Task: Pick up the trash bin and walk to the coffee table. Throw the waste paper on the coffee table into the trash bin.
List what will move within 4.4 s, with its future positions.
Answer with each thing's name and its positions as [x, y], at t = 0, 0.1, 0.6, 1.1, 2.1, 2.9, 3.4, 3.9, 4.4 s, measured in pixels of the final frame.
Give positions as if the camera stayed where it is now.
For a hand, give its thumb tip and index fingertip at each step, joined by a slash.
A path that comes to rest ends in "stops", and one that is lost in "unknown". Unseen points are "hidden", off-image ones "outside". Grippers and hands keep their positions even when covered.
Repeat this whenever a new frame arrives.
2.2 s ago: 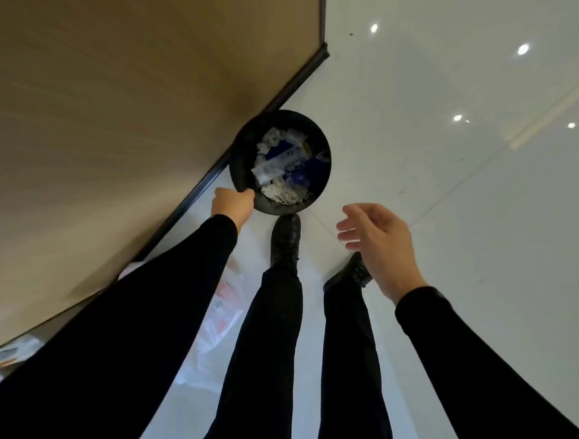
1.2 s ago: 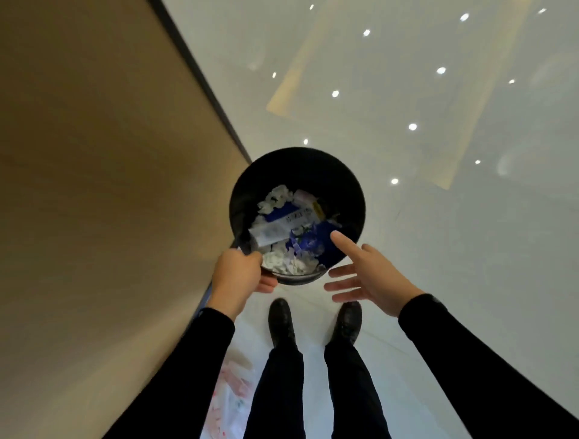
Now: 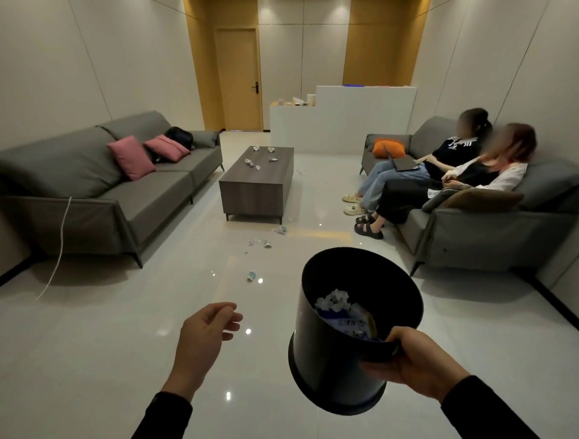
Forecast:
black trash bin: [355, 328] [341, 298] [319, 207] [318, 166] [315, 137] [314, 129] [308, 134] [301, 164] [301, 174]
left hand: [227, 311]/[238, 309] [228, 282]/[237, 281] [250, 197]/[254, 198] [268, 166]/[271, 166] [288, 135]/[290, 135] [294, 130]/[295, 130] [292, 135]/[294, 134] [289, 158]/[291, 157] [286, 160]/[288, 160]
right hand: [387, 348]/[374, 342] [372, 315]/[362, 314] [340, 223]/[334, 223] [329, 180]/[325, 178] [322, 147]/[320, 146] [321, 137]/[320, 139] [316, 143]/[314, 142] [310, 171]/[309, 172] [309, 180]/[308, 181]

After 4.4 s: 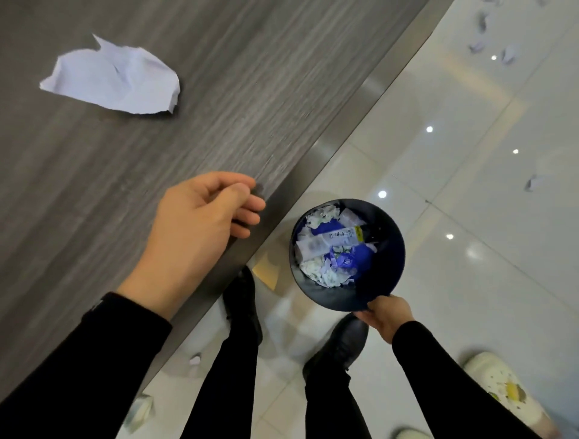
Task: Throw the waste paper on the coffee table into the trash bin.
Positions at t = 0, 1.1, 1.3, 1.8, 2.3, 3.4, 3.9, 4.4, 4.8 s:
black trash bin: [347, 255] hidden hidden hidden hidden [348, 261] [348, 261] [348, 261] [358, 242]
flat white paper piece: [116, 80] [107, 74] [73, 92] outside outside [369, 164] [358, 228] hidden hidden
crushed blue paper cup: outside outside outside outside outside [280, 140] [415, 228] stops
left hand: [239, 183]/[256, 184] outside outside outside outside [264, 127]/[287, 59] [328, 255]/[321, 235] [320, 253]/[319, 244] [327, 252]/[331, 246]
right hand: [368, 306]/[363, 297] [79, 127]/[98, 55] [73, 97]/[70, 82] outside outside [345, 133]/[367, 112] [380, 262]/[388, 250] [369, 288]/[377, 296] [378, 297]/[371, 294]

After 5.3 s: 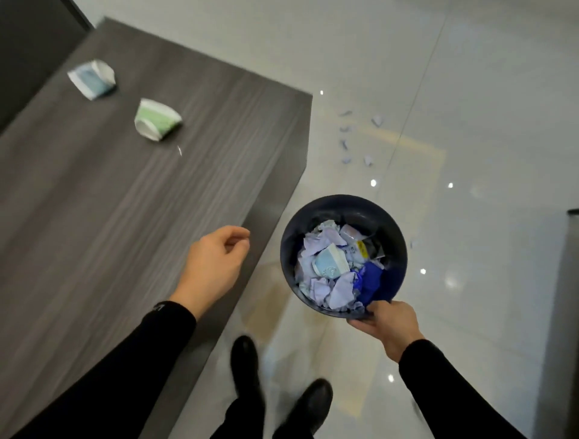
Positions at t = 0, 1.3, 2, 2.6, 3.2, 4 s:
black trash bin: [344, 256] [352, 200] [346, 205] stops
crushed green paper cup: [157, 119] [157, 119] [157, 119] [179, 145] [134, 114] [341, 196]
dented blue paper cup: [92, 79] [92, 79] [92, 79] [92, 79] [104, 81] [330, 161]
left hand: [246, 242]/[252, 236] [327, 176]/[330, 172] [129, 116]/[128, 112] [146, 132]/[156, 124] [110, 86]/[97, 77] [339, 137]/[325, 115]
right hand: [365, 309]/[364, 303] [365, 212]/[364, 219] [207, 95]/[202, 86] [171, 97]/[166, 90] [140, 81]/[129, 72] [356, 146]/[354, 141]

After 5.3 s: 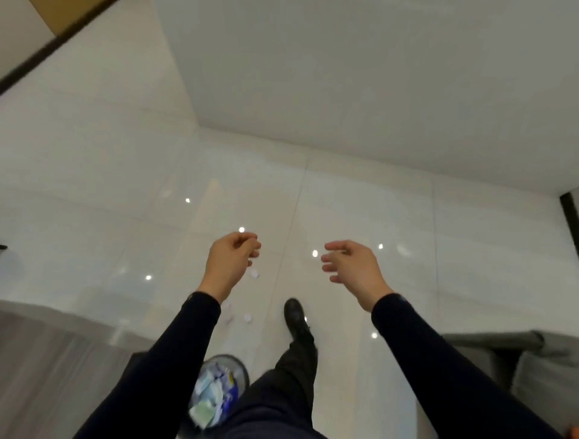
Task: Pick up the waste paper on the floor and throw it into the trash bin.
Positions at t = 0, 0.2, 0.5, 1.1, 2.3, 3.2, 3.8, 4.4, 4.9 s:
small white paper scrap: [227, 299] [227, 299] [227, 299] [227, 299] [227, 299] [227, 299] [227, 302] [227, 304] [213, 293]
left hand: [253, 241]/[259, 237] [249, 199]/[253, 193] [196, 185]/[198, 179] [242, 295]/[241, 286] [287, 389]/[280, 403] [249, 314]/[244, 311] [249, 324]/[245, 322] [243, 319]/[245, 313] [237, 305]/[237, 308]
right hand: [329, 255]/[323, 246] [303, 184]/[296, 178] [234, 146]/[224, 146] [230, 236]/[224, 245] [263, 351]/[265, 351] [226, 303]/[226, 308] [226, 321]/[226, 320] [229, 305]/[225, 303] [217, 289]/[215, 293]

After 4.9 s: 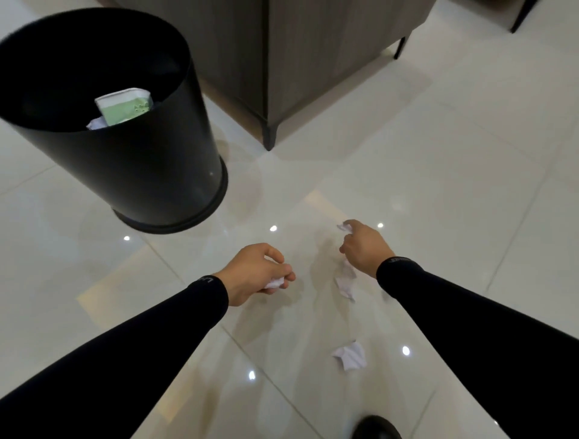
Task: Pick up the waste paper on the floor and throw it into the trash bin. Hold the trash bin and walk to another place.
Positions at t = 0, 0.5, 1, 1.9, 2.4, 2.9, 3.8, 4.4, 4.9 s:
black trash bin: [118, 125] [118, 125] [118, 125] [118, 125] [118, 125] [118, 125] [128, 108] [119, 19] hidden
small white paper scrap: [274, 282] [304, 307] [370, 294] hidden hidden hidden hidden hidden hidden
small white paper scrap: [346, 228] [386, 237] [429, 246] [391, 276] hidden hidden hidden hidden hidden
squarish white paper scrap: [350, 355] [350, 355] [350, 355] [350, 355] [346, 351] outside hidden hidden hidden
left hand: [289, 267]/[282, 264] [321, 294]/[316, 292] [354, 287]/[357, 272] [307, 292]/[310, 285] [313, 274]/[304, 281] [151, 57]/[150, 74] outside unknown
right hand: [353, 240]/[343, 234] [341, 268]/[350, 273] [418, 248]/[409, 259] [384, 277]/[392, 292] [343, 356]/[348, 349] [191, 39]/[216, 30] [135, 109]/[149, 133] outside/[179, 25] unknown

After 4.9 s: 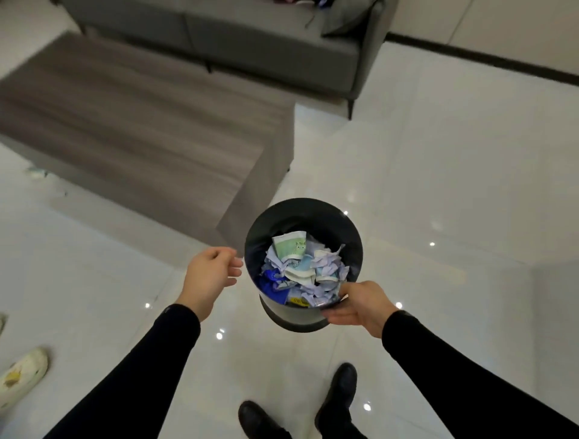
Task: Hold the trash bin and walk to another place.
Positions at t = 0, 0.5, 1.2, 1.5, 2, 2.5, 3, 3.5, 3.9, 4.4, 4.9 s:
black trash bin: [303, 262] [416, 160] [452, 22] [441, 4] outside outside outside outside outside outside outside
left hand: [230, 252]/[238, 254] [344, 93]/[353, 95] outside outside outside outside outside outside outside outside outside
right hand: [337, 293]/[326, 296] [505, 163]/[479, 166] outside/[483, 12] outside outside outside outside outside outside outside outside

